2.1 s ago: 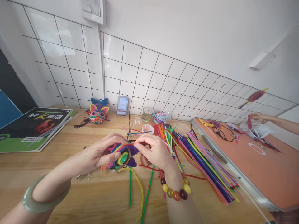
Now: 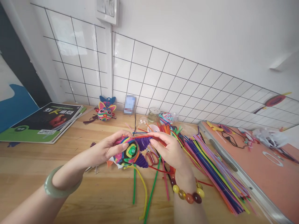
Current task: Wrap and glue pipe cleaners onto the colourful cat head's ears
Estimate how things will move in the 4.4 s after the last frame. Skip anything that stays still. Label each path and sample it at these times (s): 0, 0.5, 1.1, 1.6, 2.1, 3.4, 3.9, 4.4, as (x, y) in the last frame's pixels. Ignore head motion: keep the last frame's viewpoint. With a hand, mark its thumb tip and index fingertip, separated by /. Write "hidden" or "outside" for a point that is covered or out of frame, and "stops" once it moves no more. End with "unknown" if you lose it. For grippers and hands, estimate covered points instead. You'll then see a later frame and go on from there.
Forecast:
colourful cat head with purple ears: (131, 152) (131, 153) (131, 151) (133, 151) (136, 155) (140, 159) (135, 159) (133, 159)
red pipe cleaner: (144, 137) (144, 138) (150, 133) (159, 125) (164, 131) (160, 127) (155, 129) (151, 127)
left hand: (128, 143)/(134, 140) (130, 145)/(135, 141) (128, 142)/(134, 138) (127, 138)/(132, 137) (134, 144)/(138, 141) (138, 158)/(139, 144) (136, 143)/(138, 146) (136, 143)/(141, 144)
right hand: (152, 140)/(147, 134) (152, 141)/(148, 139) (156, 138)/(154, 128) (150, 136)/(146, 132) (151, 135)/(148, 135) (147, 141)/(145, 143) (140, 146)/(140, 145) (141, 142)/(139, 142)

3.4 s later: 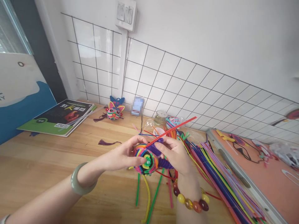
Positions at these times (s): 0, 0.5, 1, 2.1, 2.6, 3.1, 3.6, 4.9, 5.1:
colourful cat head with purple ears: (147, 160) (142, 160) (141, 160) (139, 161) (137, 162) (136, 162) (135, 164) (136, 162) (138, 157)
red pipe cleaner: (169, 131) (163, 132) (160, 130) (157, 132) (155, 132) (155, 132) (159, 136) (145, 128) (140, 122)
left hand: (146, 159)/(147, 145) (144, 144)/(146, 147) (145, 144)/(148, 146) (144, 146)/(146, 145) (143, 146)/(144, 148) (143, 146)/(144, 148) (145, 148)/(144, 149) (140, 140)/(139, 142) (137, 136)/(135, 139)
right hand: (156, 144)/(153, 145) (148, 148)/(147, 146) (149, 144)/(146, 143) (146, 146)/(145, 148) (145, 146)/(144, 148) (145, 146)/(143, 145) (149, 142)/(148, 143) (148, 151)/(146, 146) (148, 155)/(146, 145)

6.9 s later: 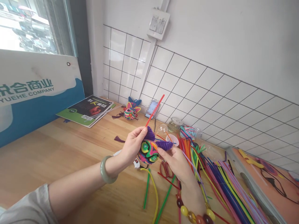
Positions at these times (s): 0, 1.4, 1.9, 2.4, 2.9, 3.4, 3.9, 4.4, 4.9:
colourful cat head with purple ears: (149, 150) (137, 144) (138, 156) (136, 155) stops
red pipe cleaner: (154, 113) (152, 101) (168, 123) (170, 125) (171, 128) stops
white hot glue gun: (132, 159) (165, 133) (187, 142) (184, 144) (182, 143) (181, 143) stops
left hand: (147, 130)/(151, 131) (141, 119)/(144, 125) (151, 134)/(152, 142) (153, 135)/(151, 138) stops
right hand: (158, 148)/(154, 143) (164, 142)/(163, 140) (190, 149)/(181, 149) (185, 150)/(178, 153) (181, 151)/(176, 153) stops

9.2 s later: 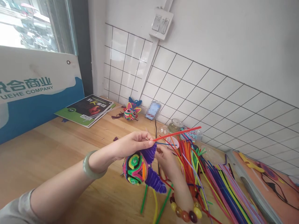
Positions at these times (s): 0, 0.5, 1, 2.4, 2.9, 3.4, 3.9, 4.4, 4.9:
colourful cat head with purple ears: (138, 168) (141, 175) (140, 172) (141, 170) (142, 169) (141, 165) stops
red pipe cleaner: (174, 134) (184, 153) (185, 157) (169, 179) (168, 179) (160, 165) stops
left hand: (157, 144)/(153, 146) (160, 152)/(158, 156) (159, 148)/(158, 153) (157, 145)/(155, 148) (156, 143)/(154, 146) (155, 138)/(152, 141) stops

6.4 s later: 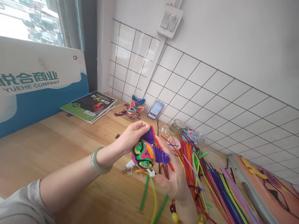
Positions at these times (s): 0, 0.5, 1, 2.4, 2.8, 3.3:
colourful cat head with purple ears: (145, 154) (147, 156) (150, 159) (157, 161) stops
red pipe cleaner: (160, 148) (161, 151) (163, 151) (169, 145) stops
left hand: (151, 126)/(149, 130) (152, 129)/(151, 133) (153, 131)/(152, 135) (157, 136)/(156, 141) stops
right hand: (155, 170)/(159, 143) (156, 156)/(157, 145) (160, 151)/(158, 147) (168, 147)/(166, 145) stops

